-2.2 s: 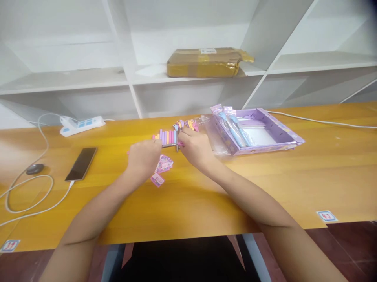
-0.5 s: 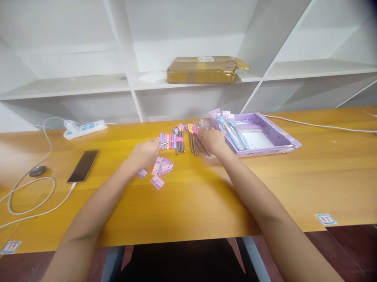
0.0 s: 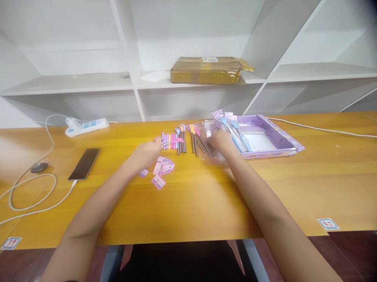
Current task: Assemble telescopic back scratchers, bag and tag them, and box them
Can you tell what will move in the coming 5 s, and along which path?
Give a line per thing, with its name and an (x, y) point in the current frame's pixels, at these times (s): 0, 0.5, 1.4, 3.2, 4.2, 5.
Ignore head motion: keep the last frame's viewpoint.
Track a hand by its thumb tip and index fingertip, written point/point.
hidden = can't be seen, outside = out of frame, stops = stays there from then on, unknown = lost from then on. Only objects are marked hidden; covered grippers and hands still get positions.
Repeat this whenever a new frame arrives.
pink back scratcher with handle: (168, 143) (169, 143) (171, 143) (215, 110) (191, 137) (186, 135)
clear plastic bag: (214, 146) (215, 143) (215, 133) (149, 145) (106, 125) (107, 125)
left hand: (159, 148)/(159, 144) (160, 148)/(160, 144) (158, 152)/(165, 154) (160, 126)/(154, 128) (149, 119)/(142, 125) (161, 127)/(159, 126)

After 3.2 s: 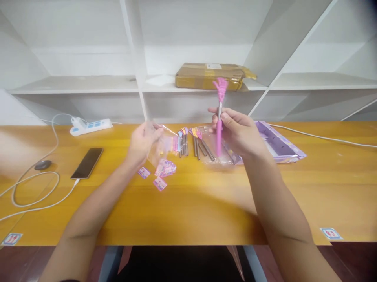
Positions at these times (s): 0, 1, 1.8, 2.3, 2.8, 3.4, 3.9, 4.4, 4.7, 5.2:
pink back scratcher with handle: (220, 114) (195, 140) (190, 138) (186, 141) (172, 132) (161, 133) (158, 135) (154, 131) (154, 130) (164, 135)
clear plastic bag: (156, 146) (115, 126) (117, 126) (143, 120) (123, 109) (138, 121) (154, 132) (151, 126) (152, 128) (166, 134)
left hand: (164, 128)/(159, 130) (155, 121)/(147, 126) (166, 129)/(164, 128) (181, 139)/(178, 139) (156, 124)/(152, 124) (172, 135)/(172, 137) (182, 142)/(182, 144) (177, 137)/(177, 141) (174, 135)/(175, 140) (172, 133)/(175, 142)
right hand: (218, 113)/(210, 114) (203, 140)/(202, 153) (196, 142)/(190, 130) (190, 144)/(186, 132) (204, 148)/(207, 154) (189, 149)/(196, 151) (185, 151)/(194, 140) (189, 153)/(190, 145) (191, 150)/(193, 153) (195, 153)/(195, 160)

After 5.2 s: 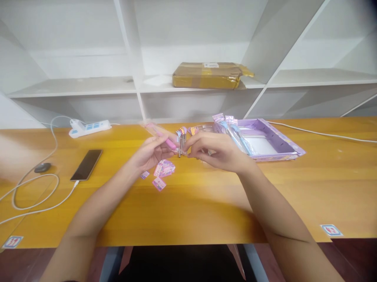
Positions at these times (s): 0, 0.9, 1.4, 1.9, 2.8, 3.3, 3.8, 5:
pink back scratcher with handle: (161, 136) (164, 137) (163, 137) (161, 135) (168, 138) (180, 167) (168, 195) (164, 199)
clear plastic bag: (161, 135) (158, 132) (157, 130) (154, 125) (165, 128) (181, 160) (166, 185) (163, 191)
left hand: (169, 133)/(173, 142) (180, 146)/(183, 152) (186, 160)/(183, 157) (186, 164)/(183, 157) (183, 170)/(184, 166) (175, 198)/(176, 193) (166, 150)/(165, 143) (162, 152)/(162, 153)
right hand: (193, 153)/(192, 160) (186, 152)/(185, 150) (185, 151)/(185, 150) (180, 158)/(196, 157) (188, 157)/(190, 164) (179, 141)/(186, 146) (160, 167)/(158, 165) unknown

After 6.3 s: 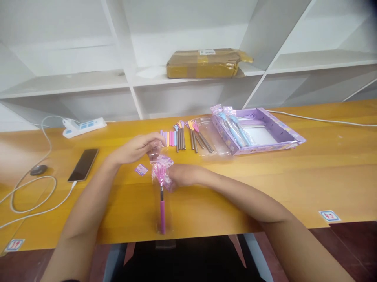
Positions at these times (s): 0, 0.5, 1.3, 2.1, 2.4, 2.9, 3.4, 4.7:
pink label card: (168, 183) (163, 144) (166, 142) (166, 139) (167, 139) (165, 143) stops
left hand: (158, 142)/(162, 148) (161, 137)/(164, 138) (166, 153)/(170, 141) (166, 142)/(170, 141) (163, 140)/(169, 139) stops
right hand: (172, 190)/(170, 187) (171, 147)/(169, 140) (170, 144)/(173, 143) (172, 142)/(171, 138) (171, 143)/(170, 135) (173, 143)/(164, 138) (172, 145)/(160, 143) (169, 145)/(170, 142)

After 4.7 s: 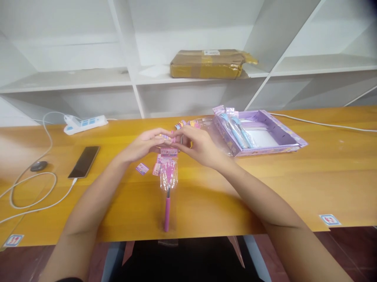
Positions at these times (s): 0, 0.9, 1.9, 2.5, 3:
pink back scratcher with handle: (168, 195) (168, 185) (170, 185) (169, 179) (167, 163)
clear plastic bag: (168, 188) (169, 179) (170, 180) (169, 173) (166, 156)
pink label card: (168, 143) (169, 141) (172, 141) (167, 138) (157, 125)
left hand: (168, 139)/(173, 137) (169, 149)/(170, 147) (172, 146)/(171, 145) (166, 141)/(164, 142) (157, 128)/(156, 128)
right hand: (172, 144)/(173, 141) (178, 144)/(177, 146) (170, 144)/(178, 149) (172, 148)/(179, 154) (166, 168)/(171, 165)

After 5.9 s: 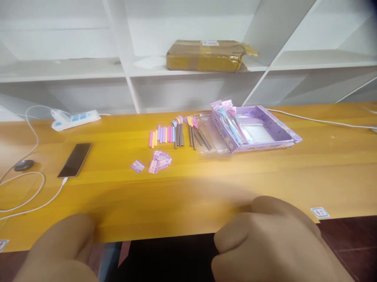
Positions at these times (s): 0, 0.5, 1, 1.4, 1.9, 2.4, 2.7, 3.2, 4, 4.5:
pink handle sleeve: (151, 139) (151, 139) (151, 139) (151, 139) (150, 139) (144, 135) (139, 124) (152, 128) (154, 124) (156, 124)
metal scratcher rod with pink claw: (201, 134) (201, 134) (201, 134) (201, 134) (201, 134) (204, 132) (208, 106) (208, 108) (209, 106) (213, 107)

